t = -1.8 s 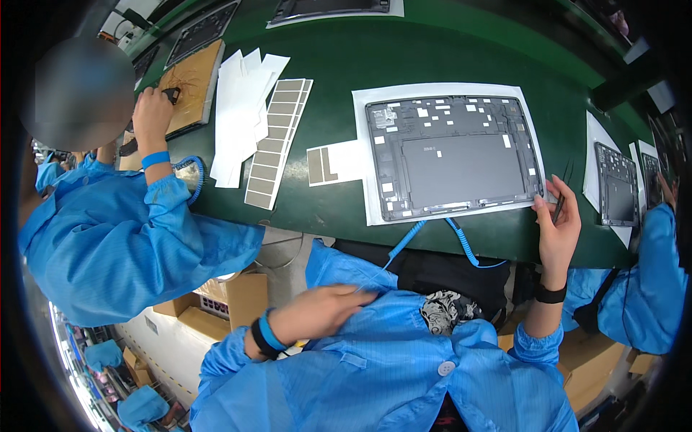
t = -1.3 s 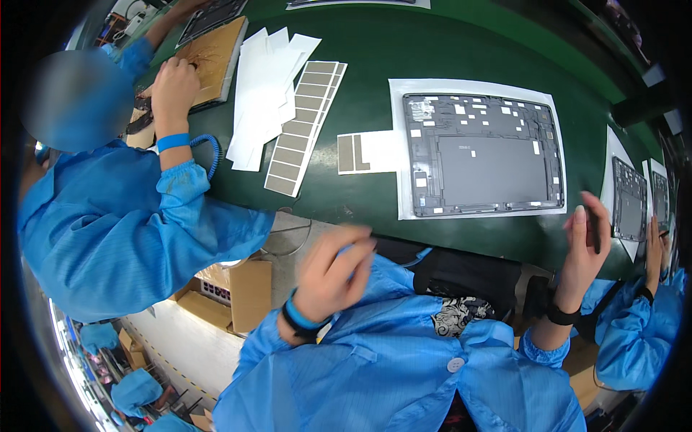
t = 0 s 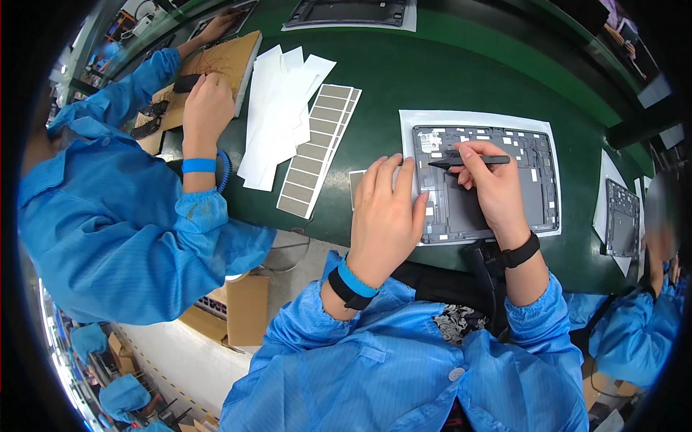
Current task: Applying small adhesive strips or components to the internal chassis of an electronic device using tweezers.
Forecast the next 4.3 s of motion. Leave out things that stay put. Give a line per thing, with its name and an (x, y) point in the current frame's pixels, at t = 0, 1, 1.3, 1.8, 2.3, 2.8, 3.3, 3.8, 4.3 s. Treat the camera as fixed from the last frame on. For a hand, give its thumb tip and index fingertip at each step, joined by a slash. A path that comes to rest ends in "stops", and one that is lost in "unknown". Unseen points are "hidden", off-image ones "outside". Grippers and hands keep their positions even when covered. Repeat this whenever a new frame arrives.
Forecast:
black tweezers: (471, 161) (444, 184) (412, 193) (479, 204) (473, 207) (478, 202) (412, 182) (563, 186) (575, 204)
left hand: (420, 195)/(409, 161) (411, 257)/(403, 202) (418, 256)/(403, 205) (414, 248)/(401, 196) (422, 246)/(414, 208) (443, 252)/(425, 208) (409, 250)/(387, 206) (423, 238)/(391, 201) (530, 246)/(538, 212)
right hand: (464, 148)/(454, 147) (433, 176)/(431, 183) (398, 190)/(395, 187) (470, 194)/(462, 186) (461, 200)/(453, 198) (481, 191)/(471, 189) (402, 179)/(402, 185) (562, 173)/(550, 167) (570, 197)/(562, 195)

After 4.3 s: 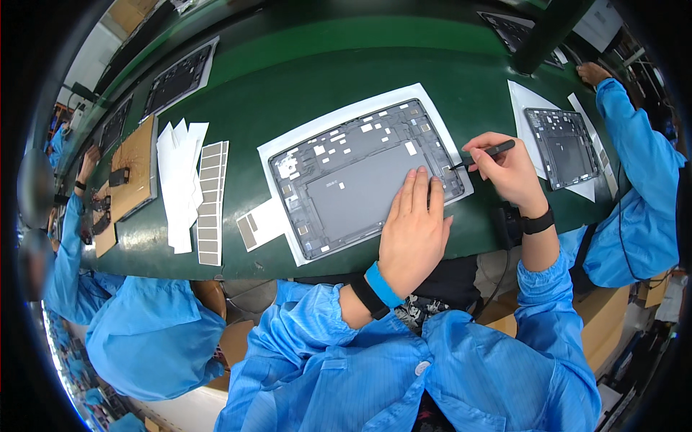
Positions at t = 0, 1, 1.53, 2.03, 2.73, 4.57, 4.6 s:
black tweezers: (483, 154) (510, 163) (470, 189) (493, 184) (480, 184) (509, 164) (508, 165)
grey tablet chassis on white liner: (362, 178) (362, 178) (363, 163) (332, 27) (264, 33) stops
grey tablet chassis on white liner: (519, 36) (519, 36) (519, 36) (519, 36) (500, 32) (398, 166) (395, 166)
left hand: (445, 218)/(437, 182) (455, 218)/(430, 167) (282, 199)/(280, 203) (264, 26)/(273, 25) (446, 29)/(433, 28) (321, 212)/(307, 195) (327, 238)/(305, 211)
right hand: (472, 150)/(464, 151) (510, 157)/(497, 144) (461, 204)/(463, 182) (479, 194)/(488, 169) (469, 200)/(478, 172) (497, 168)/(501, 146) (497, 167)/(501, 146)

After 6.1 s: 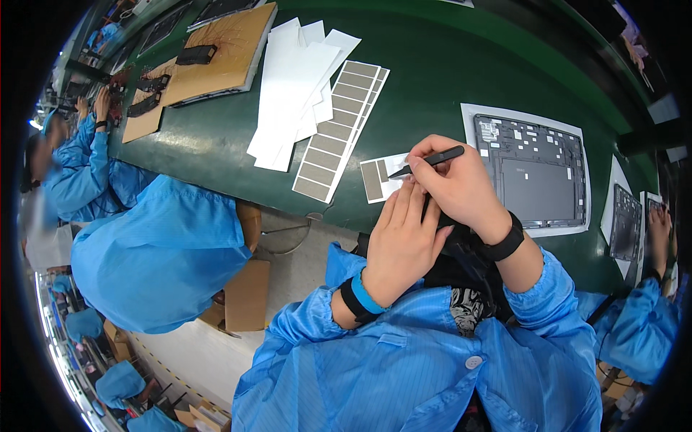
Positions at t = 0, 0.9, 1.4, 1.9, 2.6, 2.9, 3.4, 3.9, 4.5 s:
black tweezers: (428, 161) (524, 151) (523, 155) (520, 156) (524, 156) (526, 158) (519, 156) (524, 155) (532, 168)
white backing sheet with a few grey adhesive strips: (391, 176) (422, 168) stops
small grey adhesive strip: (384, 176) (484, 151) (483, 153) (479, 151) (483, 150) (485, 150) (479, 154) (482, 154) (495, 177)
left hand: (443, 227)/(434, 190) (483, 201)/(475, 162) stops
right hand: (413, 162)/(409, 159) (517, 145)/(509, 139) (517, 146)/(509, 143) (515, 147)/(506, 145) (517, 148)/(511, 149) (522, 147)/(512, 140) (513, 147)/(503, 146) (526, 145)/(515, 144) (539, 155)/(525, 161)

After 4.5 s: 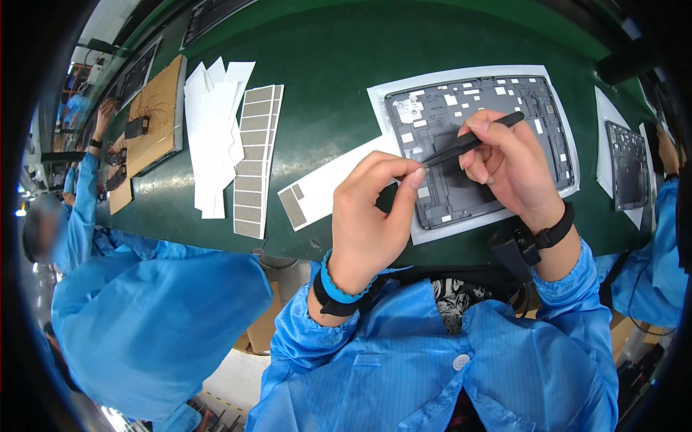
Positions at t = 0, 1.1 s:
black tweezers: (472, 139) (455, 123)
small grey adhesive strip: (422, 166) (404, 139)
left hand: (417, 175)/(415, 169) (405, 174)/(395, 136)
right hand: (478, 120)/(462, 133) (444, 119)/(439, 120)

